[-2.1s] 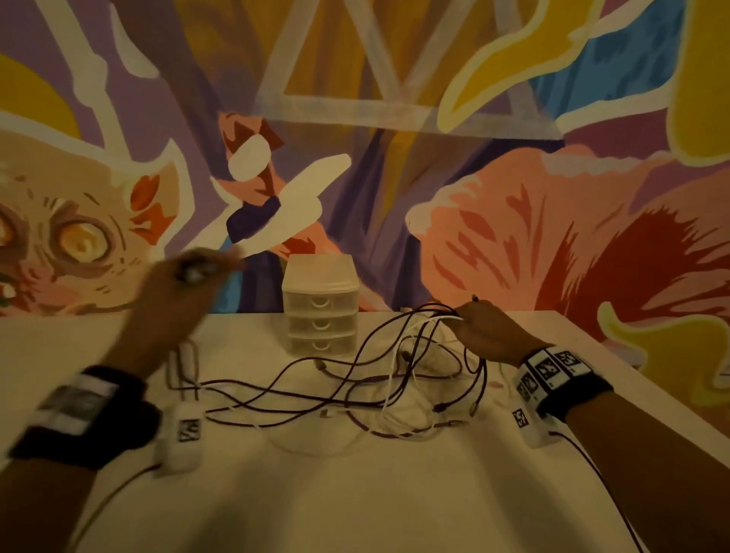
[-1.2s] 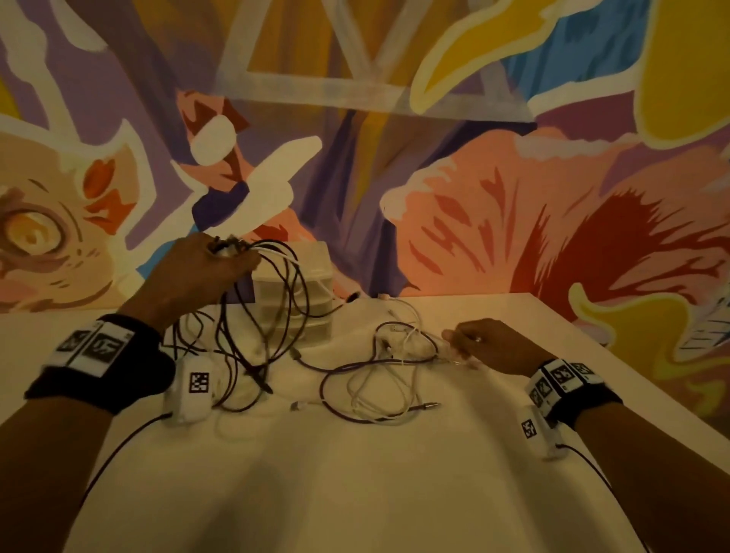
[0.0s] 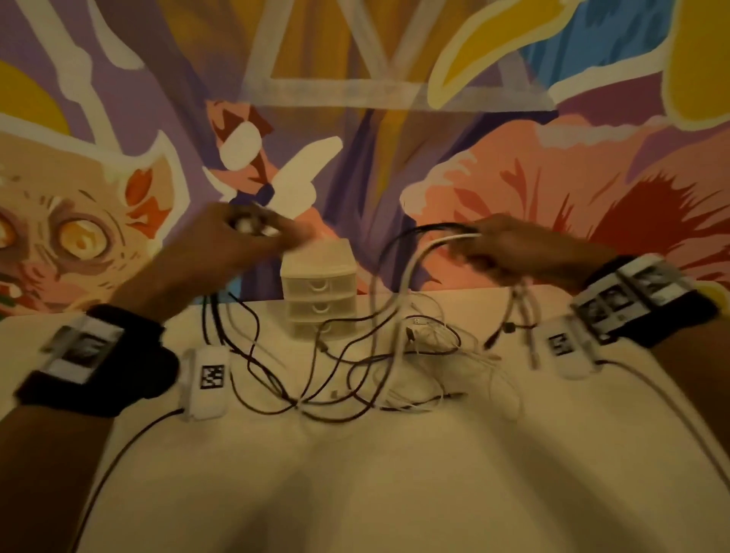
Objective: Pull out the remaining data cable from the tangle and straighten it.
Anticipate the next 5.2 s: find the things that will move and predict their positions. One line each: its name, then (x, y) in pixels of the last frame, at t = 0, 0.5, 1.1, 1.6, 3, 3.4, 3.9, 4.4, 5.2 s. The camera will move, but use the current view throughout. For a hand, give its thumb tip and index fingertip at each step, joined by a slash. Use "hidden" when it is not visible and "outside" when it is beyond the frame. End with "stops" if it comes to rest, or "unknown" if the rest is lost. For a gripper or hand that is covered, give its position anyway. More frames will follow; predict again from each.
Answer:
bundle of black and white cables: (336, 393) (390, 463) (354, 451) (337, 446) (326, 413) (319, 437) (324, 443) (324, 442) (331, 429)
white data cable: (416, 382) (416, 382) (400, 385) (383, 346) (356, 310) (330, 347) (328, 347) (324, 350) (367, 364)
left hand: (301, 224)/(296, 231) (242, 226)/(242, 252) (269, 280)/(264, 300) (284, 311)/(283, 329) (228, 313)/(248, 326) (300, 316)/(290, 338) (317, 346)/(313, 364) (318, 333)/(320, 361) (256, 316)/(265, 327)
right hand: (435, 256)/(443, 266) (526, 342)/(512, 345) (411, 377)/(405, 375) (376, 280)/(370, 290) (376, 314)/(372, 337) (355, 340)/(352, 363) (345, 341)/(345, 368) (339, 358)/(334, 375) (383, 364)/(380, 372)

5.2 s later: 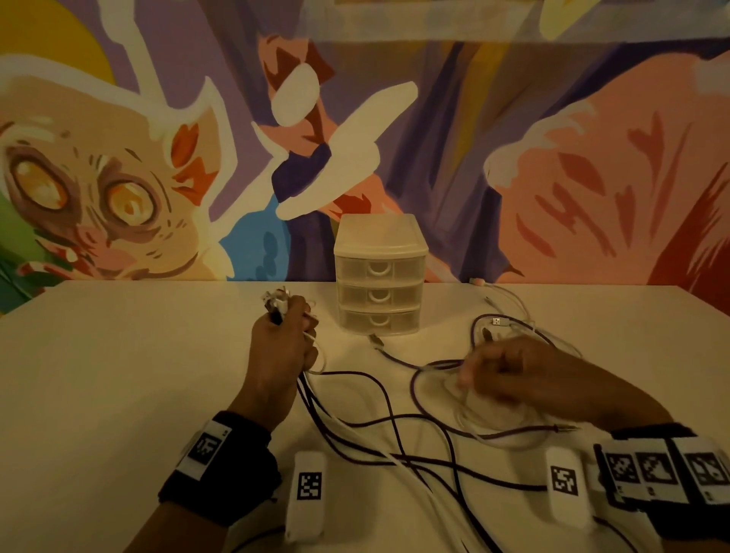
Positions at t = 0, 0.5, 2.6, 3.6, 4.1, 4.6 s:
bundle of black and white cables: (388, 454) (395, 477) (390, 453) (384, 463) (421, 480) (370, 311)
white data cable: (456, 388) (406, 349) (418, 380) (454, 306) (470, 418) hidden
left hand: (303, 300)/(312, 315) (393, 330)/(405, 354) (362, 279)/(360, 339) (291, 244)/(313, 290) (308, 190)/(297, 243) (284, 111)/(265, 176)
right hand: (464, 379)/(460, 390) (426, 342)/(427, 350) (461, 354)/(450, 309) (500, 292)/(497, 297) (565, 407)/(517, 341) (358, 317)/(378, 361)

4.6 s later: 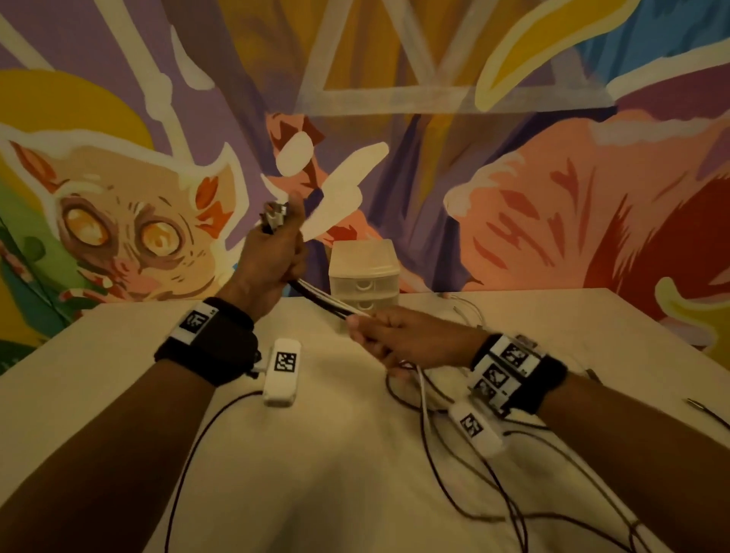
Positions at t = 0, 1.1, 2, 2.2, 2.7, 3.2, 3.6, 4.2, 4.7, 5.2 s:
bundle of black and white cables: (356, 317) (441, 252) (451, 400) (442, 395) (458, 395) (451, 381) (422, 387) (400, 396) (393, 398) (407, 377)
white data cable: (452, 366) (452, 366) (452, 366) (452, 366) (465, 308) (432, 296) (405, 320) (385, 344) (388, 356) (391, 320)
dark braided cable: (429, 363) (429, 363) (429, 363) (429, 363) (430, 345) (399, 321) stops
left hand: (298, 196)/(289, 237) (249, 168)/(246, 206) (375, 321)/(363, 339) (370, 324)/(361, 342) (375, 328)/(357, 348) (371, 327)/(351, 348) (357, 314)/(349, 343) (350, 309)/(354, 335) (334, 309)/(345, 338) (297, 301)/(323, 329)
right hand: (348, 321)/(362, 347) (614, 255)/(648, 275) (515, 339)/(519, 327) (518, 326)/(525, 330) (491, 281)/(504, 275) (447, 259)/(445, 280) (422, 328)/(409, 337) (400, 349)/(396, 369) (392, 371)/(400, 384) (422, 328)/(412, 338)

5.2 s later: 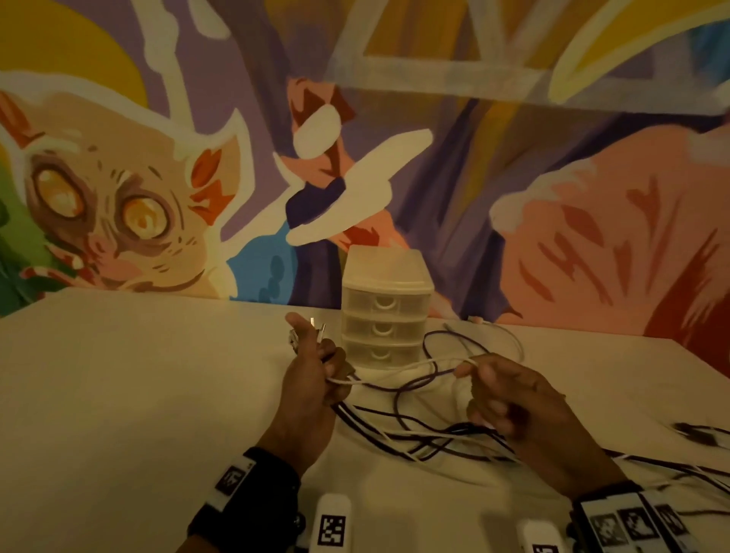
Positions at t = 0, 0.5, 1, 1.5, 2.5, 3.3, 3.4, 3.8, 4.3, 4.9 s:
bundle of black and white cables: (439, 442) (453, 430) (447, 464) (454, 393) (500, 462) (487, 441) (480, 441) (475, 432) (476, 431) (448, 430)
white data cable: (439, 365) (465, 388) (426, 405) (475, 344) (523, 328) (428, 347) (425, 347) (459, 340) (495, 364) hidden
dark braided cable: (433, 367) (433, 367) (433, 367) (433, 367) (433, 367) (433, 367) (433, 367) (456, 370) (458, 382) (458, 382)
left hand: (296, 313)/(326, 355) (273, 305)/(300, 354) (411, 402)/(390, 422) (299, 318)/(304, 335) (468, 406)/(466, 380) (412, 329)/(397, 353) (403, 326)/(396, 344) (367, 309)/(371, 313) (353, 311)/(350, 325) (372, 297)/(348, 335)
right hand: (470, 375)/(451, 385) (475, 381)/(471, 383) (445, 386)/(433, 387) (521, 336)/(508, 361) (491, 339)/(473, 352) (444, 392)/(443, 365) (433, 398)/(434, 371) (467, 328)/(466, 325) (511, 349)/(501, 372) (459, 421)/(446, 378)

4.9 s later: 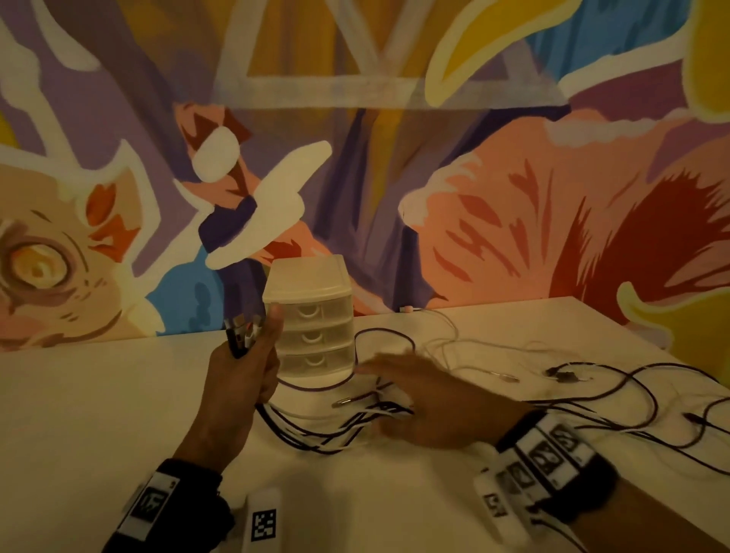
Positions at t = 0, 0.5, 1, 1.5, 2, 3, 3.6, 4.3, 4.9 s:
bundle of black and white cables: (365, 420) (357, 407) (303, 350) (426, 297) (407, 439) (396, 441) (375, 447) (351, 463) (336, 472)
white cable with pinkish plugs: (445, 348) (445, 348) (445, 348) (445, 348) (427, 370) (362, 358) (381, 371) (265, 385) (292, 408)
left hand: (277, 312)/(261, 352) (219, 282)/(221, 334) (107, 215)/(112, 268) (189, 263)/(179, 302) (305, 341)/(283, 372) (293, 363)/(265, 400) (294, 361)/(269, 398) (208, 346)/(273, 377) (288, 357)/(280, 384)
right hand: (381, 409)/(368, 372) (386, 423)/(363, 334) (389, 374)/(435, 390) (685, 224)/(700, 234) (486, 337)/(485, 341) (424, 349)/(418, 351) (406, 323)/(414, 316) (355, 377)/(340, 386) (319, 416)/(305, 417)

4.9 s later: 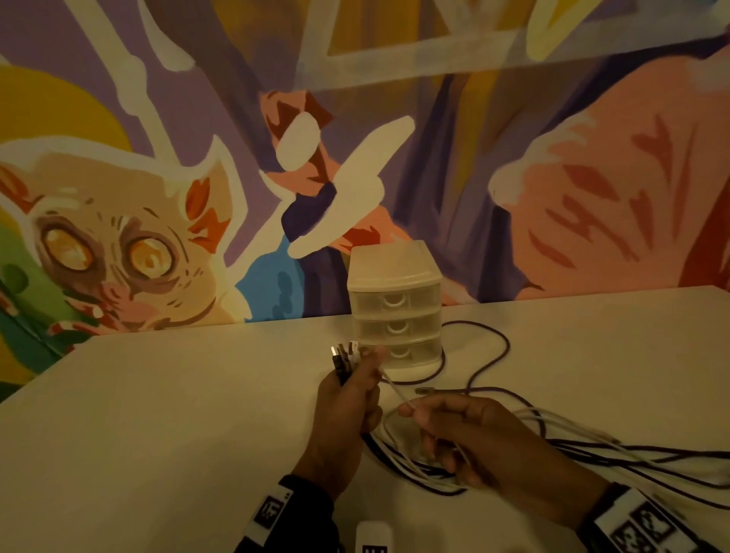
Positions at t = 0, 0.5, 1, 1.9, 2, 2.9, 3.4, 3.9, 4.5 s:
bundle of black and white cables: (439, 479) (481, 443) (475, 442) (498, 439) (503, 435) (487, 469) (496, 459) (509, 441) (509, 440)
white cable with pinkish plugs: (413, 410) (465, 385) (436, 387) (482, 400) (481, 385) (449, 425) (439, 413) (476, 409) (447, 452)
left hand: (380, 349)/(373, 376) (323, 343)/(338, 361) (324, 334)/(347, 361) (371, 335)/(379, 361) (363, 335)/(373, 357) (411, 357)/(427, 353) (398, 353)/(415, 362) (384, 350)/(396, 366) (382, 347)/(396, 363)
right hand: (419, 415)/(403, 415) (494, 365)/(489, 383) (492, 369)/(479, 392) (482, 361)/(489, 383) (496, 351)/(509, 370) (449, 417)/(458, 386) (452, 390)/(438, 388) (565, 353)/(540, 338) (617, 338)/(608, 340)

